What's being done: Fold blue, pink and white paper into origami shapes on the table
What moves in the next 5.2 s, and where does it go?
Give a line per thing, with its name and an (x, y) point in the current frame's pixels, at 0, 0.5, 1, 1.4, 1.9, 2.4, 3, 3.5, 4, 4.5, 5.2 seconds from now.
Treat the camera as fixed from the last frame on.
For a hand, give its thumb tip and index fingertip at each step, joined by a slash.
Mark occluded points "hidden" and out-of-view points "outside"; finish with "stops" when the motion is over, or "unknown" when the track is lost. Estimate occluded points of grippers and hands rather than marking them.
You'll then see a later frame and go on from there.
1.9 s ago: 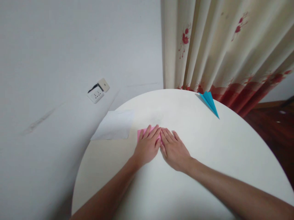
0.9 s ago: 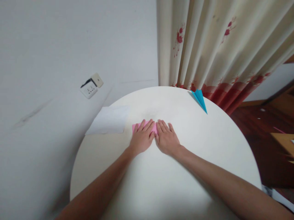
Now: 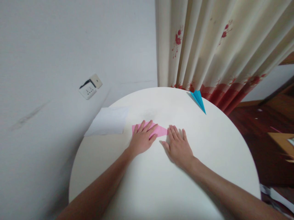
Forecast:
left hand: (156, 135)/(157, 125) (152, 134)/(155, 124) (151, 131)/(153, 122) (152, 131)/(152, 121) (152, 132)/(154, 123) unknown
right hand: (163, 141)/(168, 128) (153, 134)/(154, 124) (153, 135)/(153, 123) (153, 134)/(153, 124) (157, 130)/(157, 121) (164, 126)/(162, 119) (160, 131)/(157, 122) (160, 132)/(154, 126) (161, 130)/(158, 123) (160, 128)/(159, 121) (159, 130)/(160, 121)

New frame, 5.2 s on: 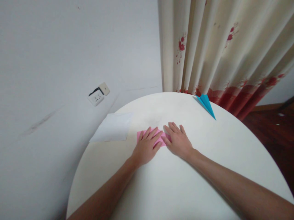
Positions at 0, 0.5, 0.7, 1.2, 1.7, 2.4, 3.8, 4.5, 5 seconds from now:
right hand: (164, 137)/(165, 126) (167, 134)/(166, 126) (165, 137)/(165, 127) (169, 134)/(166, 128) (166, 135)/(166, 128) stops

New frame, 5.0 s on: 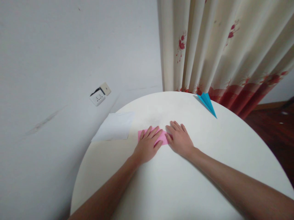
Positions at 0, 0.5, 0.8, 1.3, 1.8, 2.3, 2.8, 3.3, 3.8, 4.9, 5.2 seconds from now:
pink origami paper: (159, 136) (159, 136) (159, 136) (159, 136) (159, 138) (159, 137) (161, 140) (161, 140) (161, 140) (161, 128) (161, 128)
right hand: (167, 134)/(166, 127) (168, 133)/(167, 127) (167, 135)/(166, 127) (168, 134)/(166, 127) (166, 135)/(165, 128) (165, 136)/(163, 129) (172, 139)/(169, 136) (165, 137)/(164, 132) (167, 135)/(165, 132) (171, 123)/(171, 128) (171, 123)/(171, 127)

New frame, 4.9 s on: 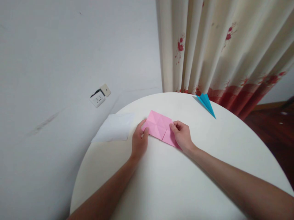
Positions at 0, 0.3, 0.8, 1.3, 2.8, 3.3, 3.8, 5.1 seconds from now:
pink origami paper: (160, 128) (161, 128) (162, 129) (161, 130) (155, 137) (156, 136) (159, 143) (161, 137)
left hand: (148, 127)/(146, 120) (147, 127)/(143, 118) (151, 128)/(146, 121) (147, 127)/(147, 122) (155, 132)/(152, 141) (151, 130)/(153, 132) (157, 141)/(162, 133) (159, 141)/(161, 130)
right hand: (170, 124)/(170, 128) (170, 123)/(170, 128) (170, 123)/(169, 127) (170, 123)/(169, 127) (162, 131)/(162, 134) (168, 127)/(167, 130) (169, 132)/(168, 133) (165, 138)/(164, 126)

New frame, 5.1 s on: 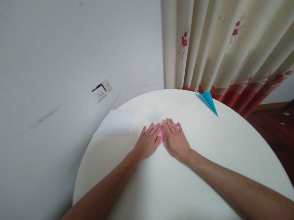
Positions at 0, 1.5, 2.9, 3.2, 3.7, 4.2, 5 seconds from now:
left hand: (159, 137)/(162, 127) (157, 146)/(161, 131) (161, 140)/(161, 126) unknown

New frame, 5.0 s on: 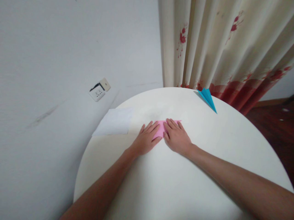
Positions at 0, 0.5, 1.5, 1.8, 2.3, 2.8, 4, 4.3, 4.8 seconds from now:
left hand: (161, 138)/(161, 125) (157, 134)/(158, 124) (160, 136)/(159, 123) (160, 136)/(159, 124) (154, 132)/(157, 124) (153, 129)/(157, 122) (155, 129)/(159, 125) (152, 126)/(154, 127) (158, 132)/(158, 136)
right hand: (165, 132)/(164, 122) (164, 132)/(164, 122) (162, 132)/(163, 124) (162, 133)/(163, 125) (162, 132)/(162, 127) (163, 128)/(163, 126) (164, 131)/(160, 118) (160, 130)/(162, 117) (159, 132)/(161, 134)

